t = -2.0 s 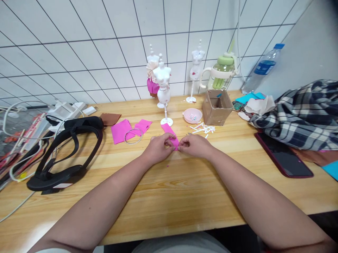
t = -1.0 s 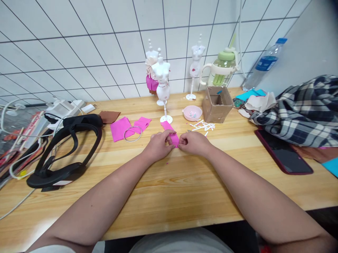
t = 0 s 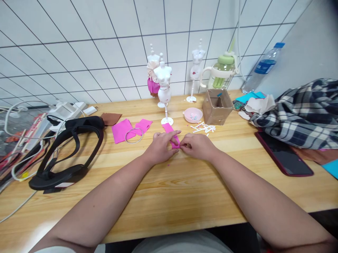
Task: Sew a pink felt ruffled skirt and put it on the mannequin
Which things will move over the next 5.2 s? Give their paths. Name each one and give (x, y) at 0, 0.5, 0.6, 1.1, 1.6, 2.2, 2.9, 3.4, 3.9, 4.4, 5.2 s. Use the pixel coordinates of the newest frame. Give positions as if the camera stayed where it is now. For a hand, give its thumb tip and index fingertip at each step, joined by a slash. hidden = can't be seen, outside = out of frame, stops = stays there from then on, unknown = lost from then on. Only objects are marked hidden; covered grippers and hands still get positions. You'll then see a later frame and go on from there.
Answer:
long pink felt strip: (172, 136) (176, 144) (180, 142) (186, 162) (185, 165) stops
black thread snips: hidden hidden hidden hidden hidden (192, 137) (189, 143) stops
left hand: (178, 149)/(180, 132) (179, 143)/(175, 128) (170, 135)/(178, 132) (167, 131)/(162, 117) (177, 145)/(175, 128) (176, 145)/(175, 128) (174, 143)/(171, 126) (176, 145)/(174, 129) (176, 146)/(174, 129) (177, 147)/(175, 129) (177, 148)/(177, 130)
right hand: (182, 147)/(180, 147) (182, 143)/(183, 143) (189, 136)/(190, 136) (183, 145)/(185, 146) (180, 145)/(180, 146) (191, 136)/(195, 135) (185, 132)/(182, 136) stops

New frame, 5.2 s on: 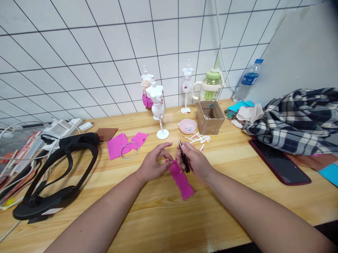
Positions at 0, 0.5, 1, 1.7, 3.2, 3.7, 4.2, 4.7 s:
long pink felt strip: (181, 180) (181, 180) (181, 180) (181, 179) (178, 175) (179, 176) (180, 176) (178, 173)
black thread snips: (184, 157) (185, 156) (188, 155) (190, 154) (206, 157) stops
left hand: (173, 162)/(172, 144) (172, 162)/(173, 145) (172, 163)/(173, 144) (173, 161)/(170, 141) (172, 153)/(165, 140) (172, 154)/(166, 139) (174, 155)/(167, 140) (169, 153)/(165, 139)
right hand: (181, 145)/(179, 149) (181, 144)/(180, 148) (182, 144)/(182, 148) (185, 142)/(183, 146) (173, 154)/(171, 154) (172, 153)/(171, 153) (173, 153)/(179, 148) (176, 152)/(174, 141)

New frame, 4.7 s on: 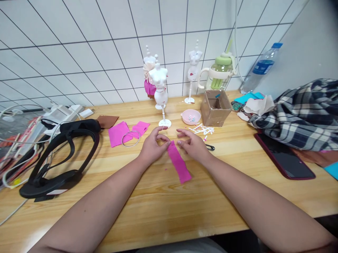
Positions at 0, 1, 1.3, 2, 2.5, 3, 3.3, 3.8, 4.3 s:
long pink felt strip: (179, 162) (175, 170) (176, 170) (174, 173) (173, 173) (172, 173) (178, 138) (187, 135) (187, 130)
left hand: (170, 142)/(167, 128) (171, 146)/(169, 138) (168, 148)/(170, 141) (169, 149)/(173, 140) (169, 150)/(172, 140) (168, 144)/(167, 132) (161, 135)/(157, 125) (162, 135)/(157, 124) (147, 133)/(131, 112)
right hand: (178, 142)/(176, 131) (177, 147)/(175, 146) (178, 147)/(175, 147) (177, 147)/(175, 149) (182, 148)/(177, 149) (176, 150)/(177, 151) (193, 128)/(191, 128) (198, 123)/(200, 125) (194, 127)/(196, 128)

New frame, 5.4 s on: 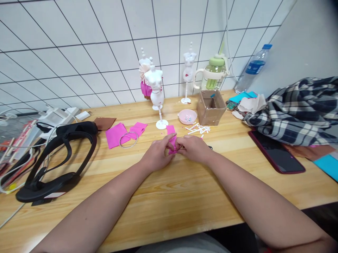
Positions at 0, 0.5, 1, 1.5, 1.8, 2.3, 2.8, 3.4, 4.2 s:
long pink felt strip: (172, 139) (172, 139) (172, 139) (171, 139) (172, 139) (171, 138) (170, 139) (181, 155) (174, 171)
left hand: (173, 155)/(177, 135) (172, 152)/(176, 137) (171, 151)/(175, 138) (170, 150)/(174, 137) (171, 150)/(169, 130) (173, 149)/(165, 123) (171, 148)/(173, 132) (157, 132)/(165, 126) (173, 150)/(173, 131)
right hand: (178, 150)/(178, 148) (177, 152)/(176, 146) (179, 150)/(179, 151) (178, 149)/(179, 150) (180, 148)/(179, 144) (177, 151)/(176, 150) (177, 148)/(176, 148) (190, 137)/(190, 137) (175, 149)/(175, 151)

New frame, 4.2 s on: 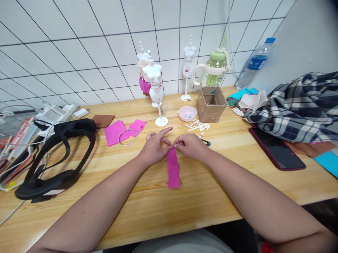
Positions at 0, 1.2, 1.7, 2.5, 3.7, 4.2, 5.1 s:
black thread snips: (205, 142) (180, 142) (181, 143) stops
right hand: (174, 146)/(174, 149) (175, 133)/(171, 140) (175, 133)/(174, 140) (175, 132)/(174, 141) stops

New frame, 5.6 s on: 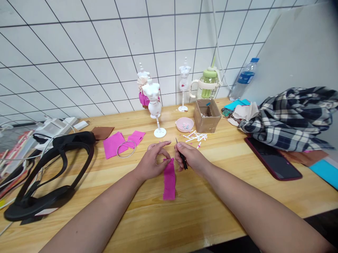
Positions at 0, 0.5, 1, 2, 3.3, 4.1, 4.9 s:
black thread snips: (182, 156) (182, 155) (187, 146) (200, 147) stops
left hand: (169, 160)/(170, 143) (169, 159)/(170, 142) (165, 154)/(163, 138) (167, 155)/(166, 139) (169, 156)/(167, 140) (169, 157)/(166, 139) (169, 155)/(165, 138)
right hand: (174, 143)/(176, 151) (174, 144)/(178, 151) (189, 148)/(190, 146) (188, 143)/(187, 145) (172, 155)/(169, 156) stops

